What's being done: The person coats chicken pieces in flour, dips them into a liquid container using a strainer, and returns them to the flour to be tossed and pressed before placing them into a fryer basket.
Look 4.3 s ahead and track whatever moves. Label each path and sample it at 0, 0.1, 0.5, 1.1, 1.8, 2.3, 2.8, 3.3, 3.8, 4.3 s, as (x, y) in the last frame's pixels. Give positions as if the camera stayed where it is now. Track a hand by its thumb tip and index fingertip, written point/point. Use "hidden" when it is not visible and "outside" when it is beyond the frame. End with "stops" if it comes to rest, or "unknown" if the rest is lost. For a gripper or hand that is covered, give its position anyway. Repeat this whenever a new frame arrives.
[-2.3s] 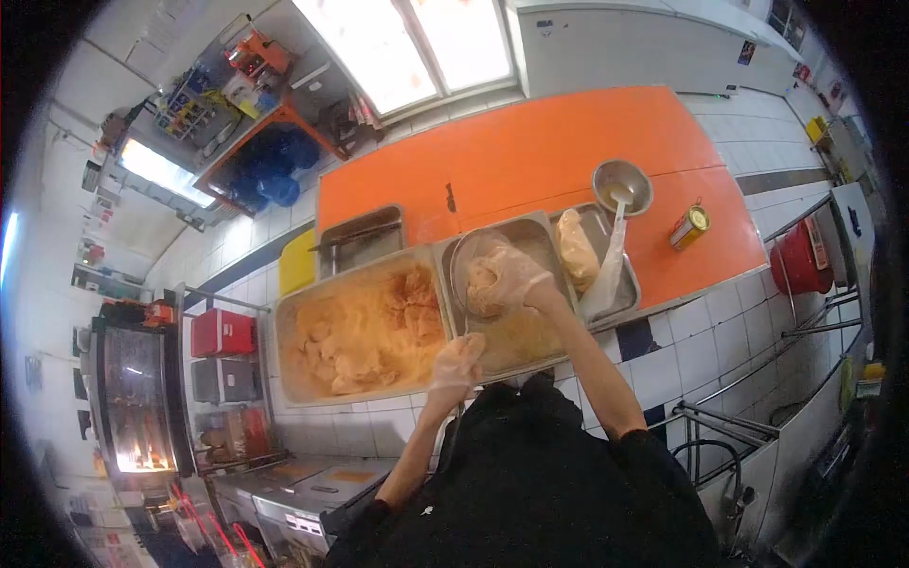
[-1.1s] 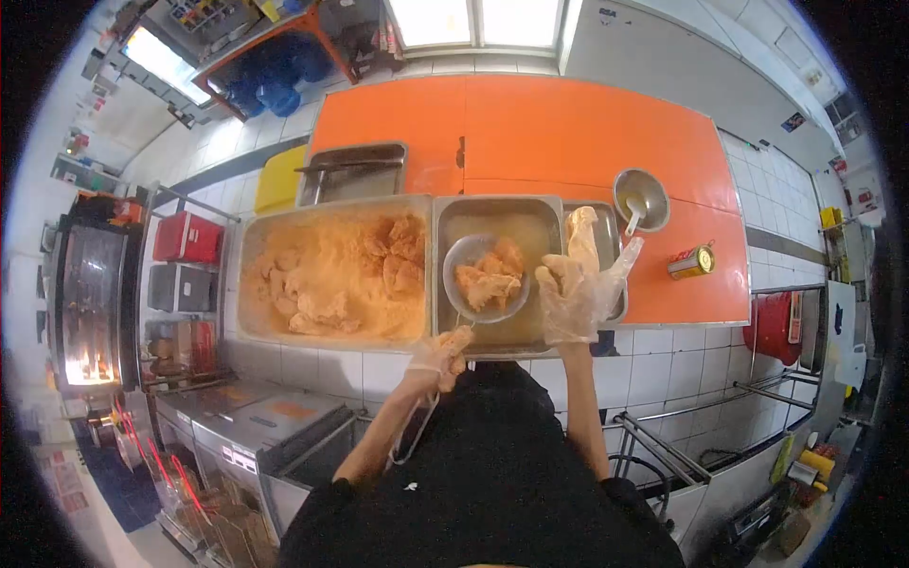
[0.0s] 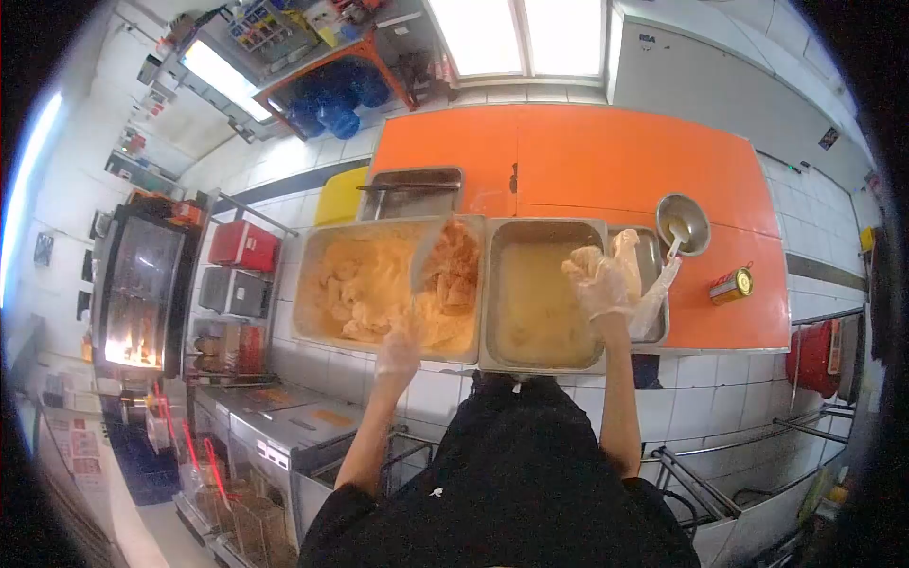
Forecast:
metal strainer with wire handle: (425, 258) (439, 255) (539, 270) (536, 283) stops
left hand: (419, 336)/(416, 324) (407, 328)/(404, 309) (498, 320)/(497, 313) (345, 275)/(342, 276) (344, 282)/(338, 284) (351, 297)/(352, 291) (346, 294)/(348, 305) (329, 288)/(337, 283) (358, 307)/(356, 303) (345, 304)/(345, 296)
right hand: (569, 267)/(582, 259) (559, 286)/(568, 276) (546, 296)/(546, 292) (396, 310)/(398, 318) (366, 291)/(386, 295) (350, 283)/(363, 279) (351, 290)/(360, 284) (345, 291)/(366, 292) (383, 309)/(387, 302) (403, 316)/(411, 317)

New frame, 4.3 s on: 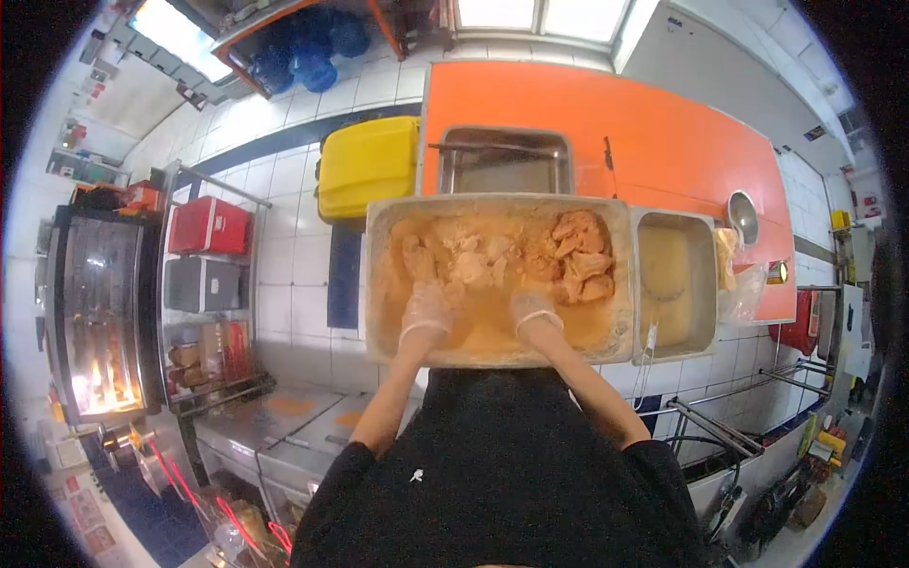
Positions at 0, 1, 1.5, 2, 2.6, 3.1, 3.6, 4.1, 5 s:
left hand: (444, 306)/(439, 294) (504, 300)/(490, 289) (460, 291)/(450, 297) (490, 274)/(478, 280) (482, 337)/(470, 331) (459, 326)/(451, 319) (444, 323)/(436, 316) (458, 261)/(447, 261) (448, 301)/(443, 300)
right hand: (518, 312)/(524, 311) (515, 306)/(519, 299) (506, 317)/(503, 302) (508, 320)/(515, 312) (521, 317)/(524, 309) (496, 289)/(512, 270) (469, 284)/(486, 277) (487, 303)/(490, 285) (503, 312)/(515, 310)

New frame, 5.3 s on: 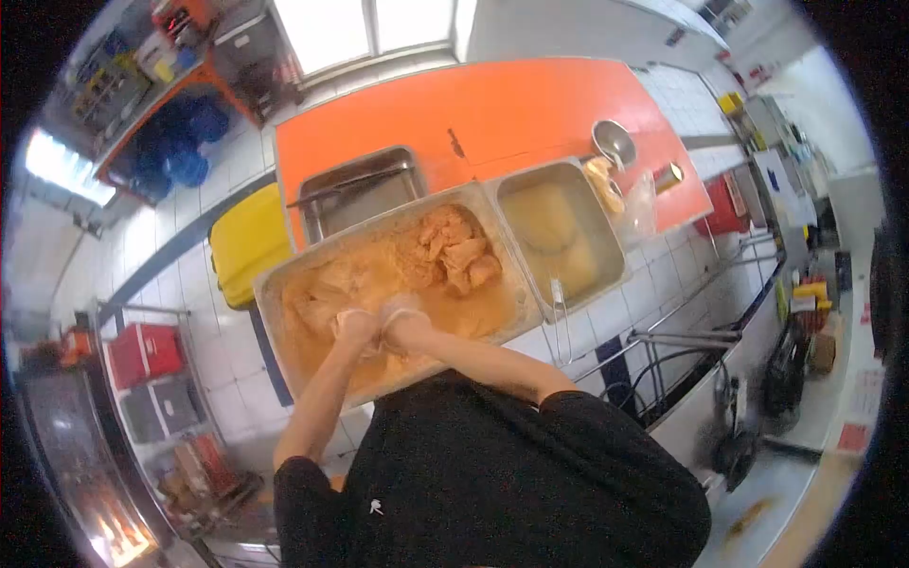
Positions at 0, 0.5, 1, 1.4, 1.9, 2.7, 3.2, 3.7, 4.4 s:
metal strainer with wire handle: (545, 227) (545, 227) (545, 227) (534, 232) (550, 227) (541, 222) (540, 221) (389, 258) (533, 222)
handful of floured chicken pieces: (355, 318) (399, 303) (552, 222) (555, 222) (578, 217) (577, 209) (571, 213) (458, 239) (458, 239)
handful of floured chicken pieces: (393, 310) (445, 308) (594, 289) (619, 280) (610, 279) (611, 277) (599, 273) (595, 261) (541, 217)
left hand: (363, 343)/(358, 337) (427, 317)/(408, 307) (573, 235)/(562, 223) (557, 286)/(541, 285) (577, 280)/(564, 288) (576, 291)/(567, 289) (570, 288)/(559, 289) (446, 350)/(435, 340) (567, 292)/(561, 285)
right hand: (402, 321)/(408, 321) (466, 315)/(462, 305) (624, 288)/(623, 270) (651, 275)/(647, 264) (638, 277)/(638, 264) (640, 276)/(639, 262) (617, 275)/(618, 262) (621, 263)/(622, 248) (582, 231)/(583, 208)

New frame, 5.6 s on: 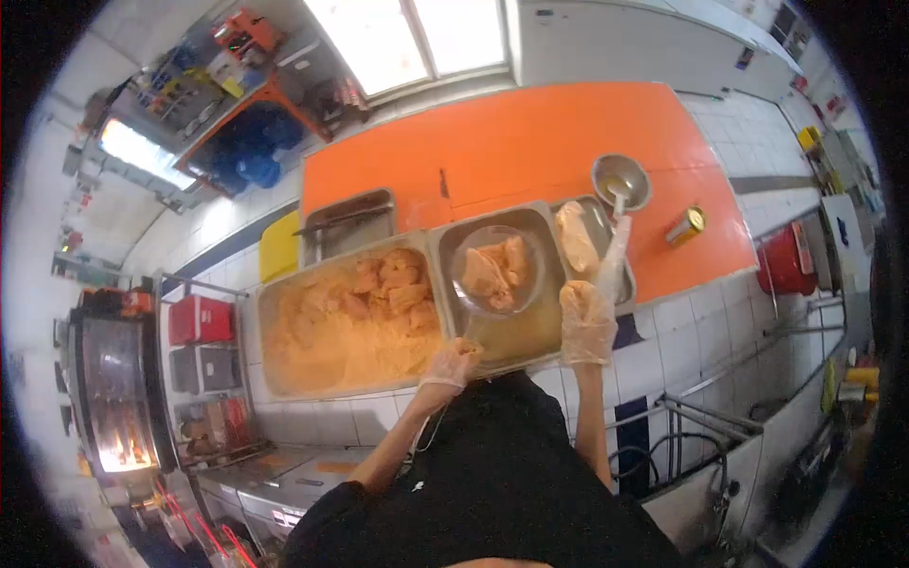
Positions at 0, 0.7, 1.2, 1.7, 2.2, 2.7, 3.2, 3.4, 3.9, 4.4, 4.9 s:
metal strainer with wire handle: (494, 275) (350, 267) (509, 268) (504, 281) stops
handful of floured chicken pieces: (494, 271) (378, 279) (378, 279) (378, 279) (378, 279) (378, 279) (378, 279) (378, 279) hidden hidden hidden
handful of floured chicken pieces: hidden hidden hidden hidden hidden hidden (320, 330) (332, 326) (460, 281) (514, 282) (505, 281)
left hand: (469, 370)/(481, 351) (345, 366)/(338, 347) (436, 325)/(444, 315) (300, 303)/(289, 307) (315, 341)/(319, 337) (331, 350)/(332, 347) (318, 344)/(315, 342) (334, 344)/(330, 339) (458, 282)/(459, 270) (501, 321)/(487, 311) (489, 345)/(484, 342)
right hand: (570, 291)/(573, 287) (550, 308)/(552, 304) (499, 310)/(500, 301) (299, 315)/(309, 297) (322, 339)/(340, 328) (343, 352)/(346, 340) (332, 339)/(336, 340) (348, 338)/(351, 338) (469, 301)/(473, 293) (544, 314)/(547, 306) (552, 314)/(555, 304)

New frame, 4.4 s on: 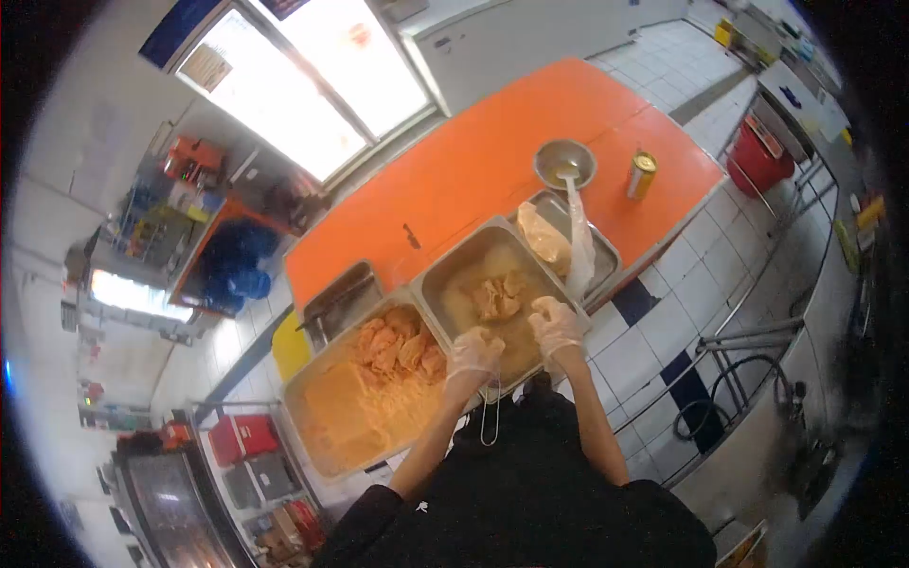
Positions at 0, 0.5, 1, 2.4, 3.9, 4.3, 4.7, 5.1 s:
metal strainer with wire handle: (496, 304) (492, 304) (461, 322) (496, 293) stops
large dark-bladed knife: (334, 302) (334, 302) (334, 302) (334, 302) (318, 308) (303, 292) (379, 264) (457, 265)
handful of floured chicken pieces: (498, 297) (489, 300) (453, 326) hidden hidden hidden hidden hidden
left hand: (500, 337)/(485, 333) (497, 362)/(493, 361) (453, 414)/(456, 406) (424, 296)/(414, 269) (316, 317)/(316, 314) (290, 318)/(291, 317) (361, 300)/(363, 309) (443, 289)/(429, 303)
right hand: (534, 314)/(536, 306) (539, 310)/(539, 301) (541, 292)/(538, 285) (438, 342)/(440, 326) (494, 231)/(513, 229) (529, 221)/(544, 223) (541, 211)/(545, 211) (538, 227)/(540, 211)

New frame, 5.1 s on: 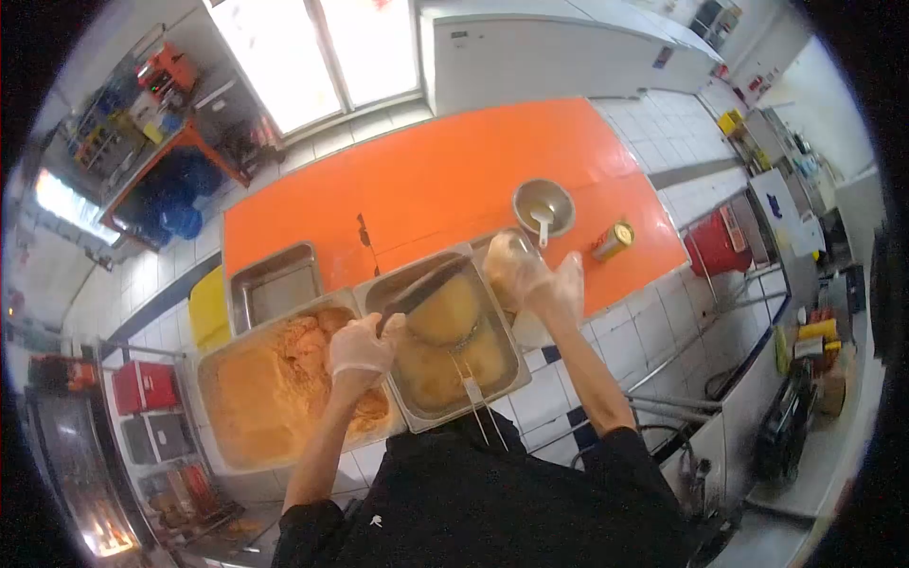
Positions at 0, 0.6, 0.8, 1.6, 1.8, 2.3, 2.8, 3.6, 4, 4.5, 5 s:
large dark-bladed knife: (418, 294) (422, 299) (427, 300) (458, 282) (474, 267) (341, 229) (276, 290) stops
clear plastic bag of flour mix: (510, 268) (498, 264) (494, 267) (495, 275) (489, 268) (490, 265) (490, 264) (428, 243) (214, 420) (234, 400) (254, 379)
left hand: (398, 318)/(377, 324) (397, 326)/(380, 332) (399, 324)/(383, 330) (431, 301)/(414, 308) (448, 285)/(433, 296) (310, 254)/(306, 254) (241, 301)/(237, 311) (357, 304)/(361, 297) (254, 426)/(274, 398) (246, 416)/(233, 400) (252, 407)/(235, 390)
right hand: (504, 268)/(510, 252) (506, 241)/(510, 239) (504, 245)/(515, 246) (540, 245)/(535, 247) (500, 268)/(505, 267) (505, 260)/(506, 252) (506, 257)/(519, 255) (470, 200)/(461, 187) (265, 361)/(261, 348) (306, 383)/(304, 388) (317, 371)/(307, 387)

